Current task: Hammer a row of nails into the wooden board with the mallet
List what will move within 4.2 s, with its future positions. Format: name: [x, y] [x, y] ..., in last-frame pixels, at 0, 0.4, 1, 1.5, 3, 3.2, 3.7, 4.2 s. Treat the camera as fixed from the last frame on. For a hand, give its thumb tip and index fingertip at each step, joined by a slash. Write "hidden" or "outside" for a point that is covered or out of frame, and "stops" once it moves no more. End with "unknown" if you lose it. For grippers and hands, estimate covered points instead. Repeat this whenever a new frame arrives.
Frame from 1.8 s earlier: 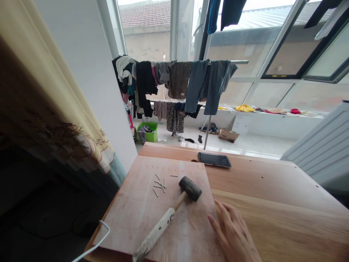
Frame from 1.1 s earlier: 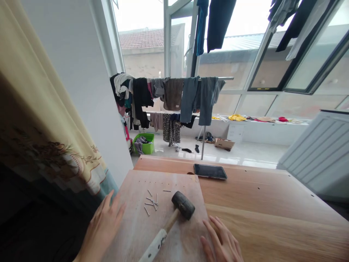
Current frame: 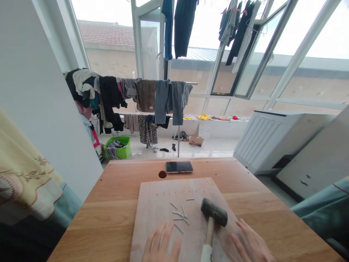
rubber mallet: [210, 229] [211, 228] [231, 210] [224, 206] [224, 217] [223, 216] [223, 216] [222, 212]
wooden board: [168, 223] [184, 221] stops
metal nail: [190, 199] [190, 199] [204, 185] [205, 188] stops

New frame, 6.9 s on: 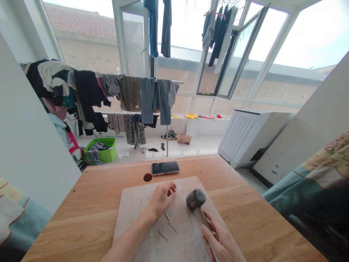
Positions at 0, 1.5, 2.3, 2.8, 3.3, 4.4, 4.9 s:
rubber mallet: [201, 214] [190, 198] [197, 216] [196, 216] [196, 216] [184, 204] [192, 216]
metal nail: [172, 227] [172, 227] [172, 227] [172, 227] [172, 227] [172, 227] [163, 206]
left hand: [174, 194]/[177, 192] [174, 194]/[177, 188] [165, 223]/[168, 225] [168, 188]/[170, 186] [167, 193]/[169, 193] [167, 196]/[169, 186] [168, 230]/[170, 228]
right hand: [201, 222]/[198, 212] [189, 205]/[186, 194] [196, 227]/[194, 216] [198, 227]/[194, 217] [198, 227]/[194, 217] [183, 215]/[181, 202] [193, 227]/[190, 216]

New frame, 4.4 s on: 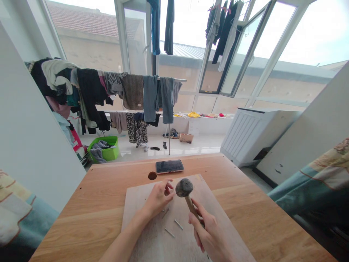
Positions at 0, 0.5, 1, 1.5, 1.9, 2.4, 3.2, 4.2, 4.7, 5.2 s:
rubber mallet: [190, 202] [198, 215] [198, 215] [198, 215] [187, 203] [176, 199] [188, 216] [186, 210] [177, 202] [171, 202]
metal nail: [178, 225] [169, 204] [161, 188] [167, 189] [166, 191] stops
metal nail: [160, 210] [160, 210] [160, 210] [160, 210] [160, 210] [160, 210] [162, 213] [159, 192] stops
left hand: [172, 194]/[174, 184] [175, 228]/[177, 227] [157, 193]/[161, 197] [163, 193]/[169, 195] [164, 194]/[168, 189] [164, 194]/[165, 193] [157, 216]/[159, 212] [158, 193]/[160, 194] [157, 196]/[161, 197] [156, 197]/[163, 190]
right hand: [189, 213]/[187, 201] [199, 226]/[196, 215] [200, 225]/[196, 214] [200, 224]/[196, 214] [186, 212]/[183, 201] [175, 208]/[172, 196] [191, 228]/[188, 215] [187, 221]/[183, 210] [177, 210]/[173, 198] [172, 212]/[168, 198]

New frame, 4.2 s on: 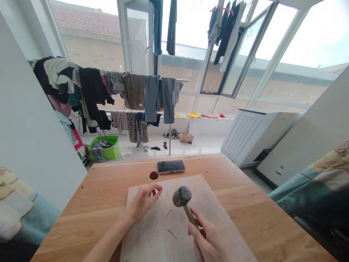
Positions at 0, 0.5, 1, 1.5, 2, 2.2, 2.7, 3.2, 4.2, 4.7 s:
rubber mallet: [188, 210] [179, 201] [174, 201] [173, 203] [189, 212] [192, 215] [192, 216] [193, 215] [167, 202] [185, 211]
metal nail: [168, 214] [168, 214] [168, 214] [168, 214] [162, 204] [160, 201] [155, 192] [154, 194] [154, 194] hidden
left hand: [160, 193]/[162, 194] [158, 196]/[162, 196] [158, 197]/[164, 190] [157, 197]/[161, 195] [169, 212]/[170, 211] [170, 217]/[175, 218] [153, 192]/[157, 193] [153, 195]/[157, 197] [152, 196]/[157, 189] [165, 215]/[166, 210]
right hand: [189, 221]/[185, 210] [179, 210]/[175, 198] [174, 211]/[170, 198] [173, 212]/[169, 200] [190, 222]/[187, 210] [193, 226]/[189, 215] [194, 226]/[191, 215] [194, 227]/[191, 215] [166, 211]/[163, 198] [185, 222]/[183, 209]

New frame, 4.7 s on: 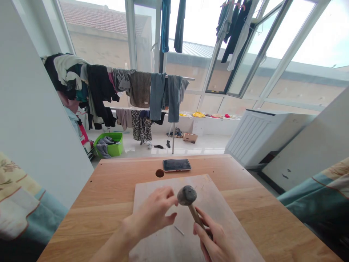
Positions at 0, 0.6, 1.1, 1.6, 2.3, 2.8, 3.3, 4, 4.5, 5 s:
rubber mallet: [193, 210] [198, 212] [188, 209] [167, 202] [201, 214] [195, 228] stops
wooden board: [183, 222] [183, 222] [183, 222] [183, 222] [183, 222] [207, 224] [227, 225] [252, 223] [206, 225] [177, 228]
metal nail: [179, 230] [165, 207] [155, 193] stops
left hand: [173, 213]/[174, 208] [168, 204]/[173, 207] [154, 195]/[157, 196] [152, 195]/[157, 187] [152, 199]/[153, 187] unknown
right hand: [193, 221]/[190, 208] [199, 224]/[195, 213] [188, 220]/[185, 207] [166, 212]/[163, 198] [203, 222]/[192, 219] [219, 237]/[215, 231] [280, 231]/[272, 222] [303, 220]/[304, 221] [267, 232]/[263, 227] [223, 208]/[216, 201]

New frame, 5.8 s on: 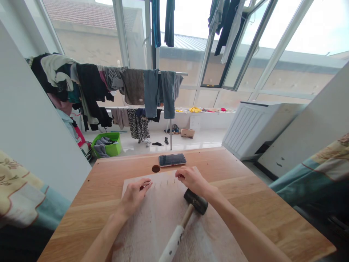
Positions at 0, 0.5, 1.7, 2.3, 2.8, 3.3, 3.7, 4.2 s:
rubber mallet: [188, 214] [188, 214] [188, 214] [188, 214] [188, 214] [188, 214] [204, 216] [217, 204]
wooden board: [169, 217] [169, 217] [171, 217] [134, 226] [137, 226] [175, 219] [177, 216] [177, 216]
left hand: [151, 185]/[152, 183] [155, 184]/[157, 182] [127, 230]/[129, 216] [71, 244]/[73, 230] [89, 239]/[88, 224] [138, 212]/[143, 208] [161, 191]/[169, 195] [181, 184]/[187, 184]
right hand: [178, 177]/[175, 179] [164, 184]/[163, 178] [207, 189]/[201, 186] [183, 211]/[178, 196] [190, 219]/[184, 206] [201, 234]/[193, 217] [197, 228]/[199, 232] [215, 218]/[214, 217]

